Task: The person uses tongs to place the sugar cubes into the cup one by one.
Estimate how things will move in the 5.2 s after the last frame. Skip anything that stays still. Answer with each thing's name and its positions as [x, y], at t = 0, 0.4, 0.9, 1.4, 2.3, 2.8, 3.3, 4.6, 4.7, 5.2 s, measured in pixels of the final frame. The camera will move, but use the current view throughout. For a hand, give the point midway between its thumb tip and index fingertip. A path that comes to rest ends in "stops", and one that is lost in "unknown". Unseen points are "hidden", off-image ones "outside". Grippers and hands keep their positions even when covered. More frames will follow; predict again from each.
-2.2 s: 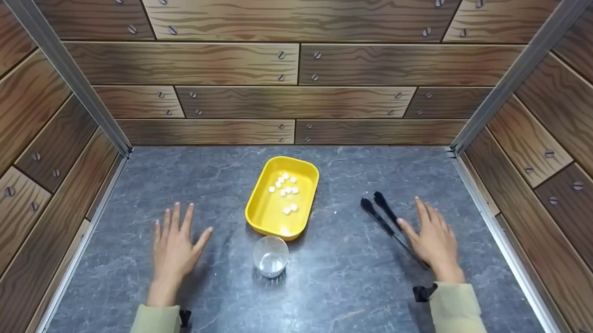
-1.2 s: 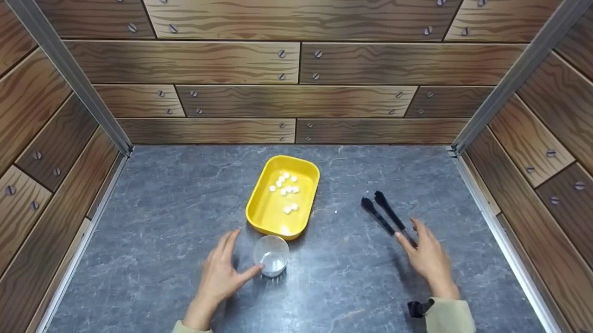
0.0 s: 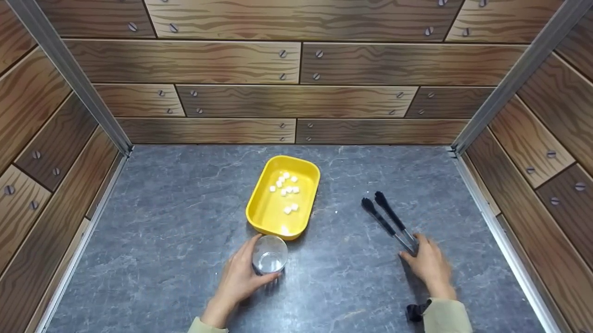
clear plastic cup: [270, 255] [262, 253] [262, 252] [262, 250] stops
black-tipped tongs: [391, 223] [391, 223] [391, 223] [392, 223] [394, 220] [382, 208] [366, 194] [330, 188] [328, 188] [322, 190]
right hand: [412, 245] [410, 245] [412, 244] [417, 247] [413, 235] [404, 224] [392, 211] [360, 198] [358, 198] [349, 198]

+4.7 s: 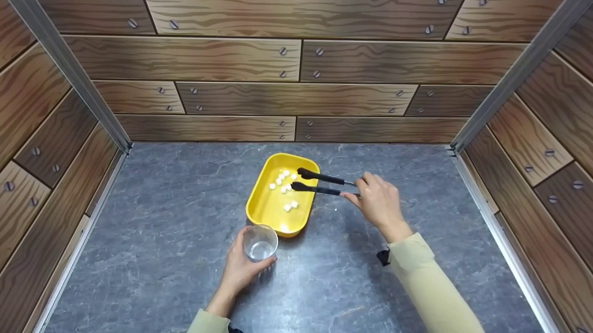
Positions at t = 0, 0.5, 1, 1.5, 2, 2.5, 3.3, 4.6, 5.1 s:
black-tipped tongs: [328, 185] [321, 188] [311, 195] [306, 202] [304, 205] [303, 206] [305, 203] [297, 212] [295, 214]
white sugar cube: [287, 207] [287, 207] [287, 207] [287, 207] [287, 207] [287, 207] hidden hidden [264, 254]
right hand: [357, 195] [349, 195] [338, 199] [332, 204] [331, 206] [329, 207] [334, 208] [329, 216] [326, 218]

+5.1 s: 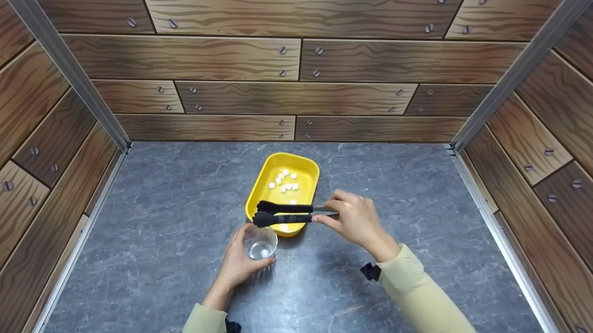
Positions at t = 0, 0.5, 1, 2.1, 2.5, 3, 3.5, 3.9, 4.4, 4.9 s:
black-tipped tongs: [295, 214] [308, 199] [315, 189] [314, 195] [311, 198] [306, 198] [302, 202] [301, 203] [302, 203] [309, 195]
right hand: [326, 217] [338, 207] [344, 198] [340, 201] [337, 203] [332, 202] [326, 204] [325, 205] [327, 206] [336, 203]

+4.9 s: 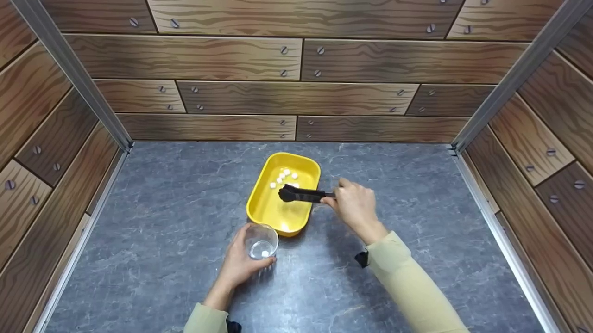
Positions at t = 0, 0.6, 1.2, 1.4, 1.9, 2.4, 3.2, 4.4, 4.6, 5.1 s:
black-tipped tongs: [309, 195] [310, 199] [299, 214] [294, 224] [291, 227] [304, 209] [309, 202] [305, 196] stops
right hand: [336, 203] [339, 209] [330, 221] [326, 229] [323, 232] [334, 218] [337, 208] [331, 204] stops

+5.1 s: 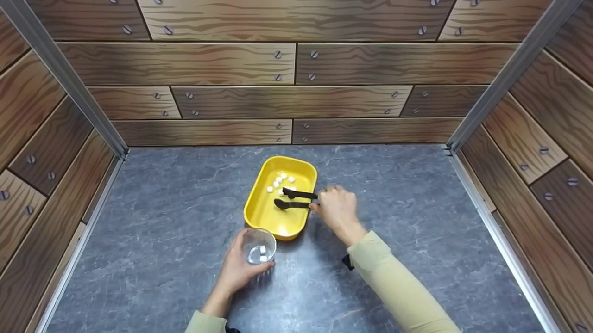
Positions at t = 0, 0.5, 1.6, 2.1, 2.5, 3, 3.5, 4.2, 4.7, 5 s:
black-tipped tongs: [299, 200] [297, 197] [295, 199] [296, 198] [296, 197] [298, 197] [300, 203] [297, 215] [292, 232] [296, 220]
white sugar cube: [280, 191] [280, 191] hidden hidden hidden hidden hidden hidden hidden [252, 258]
right hand: [325, 205] [323, 203] [321, 205] [322, 205] [323, 206] [325, 206] [329, 212] [327, 225] [324, 237] [328, 230]

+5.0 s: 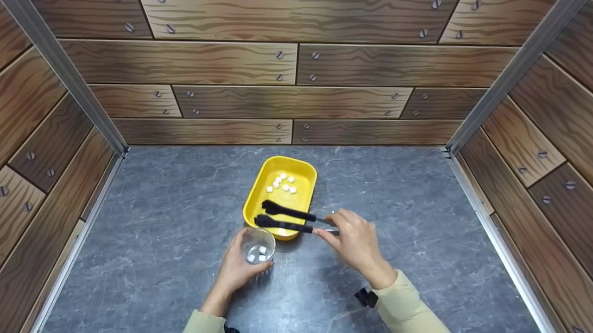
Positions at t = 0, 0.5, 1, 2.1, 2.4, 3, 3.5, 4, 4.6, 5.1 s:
black-tipped tongs: [296, 220] [306, 202] [307, 193] [295, 197] [292, 198] [290, 196] [289, 194] stops
right hand: [328, 230] [336, 214] [335, 202] [322, 204] [319, 205] [316, 202] stops

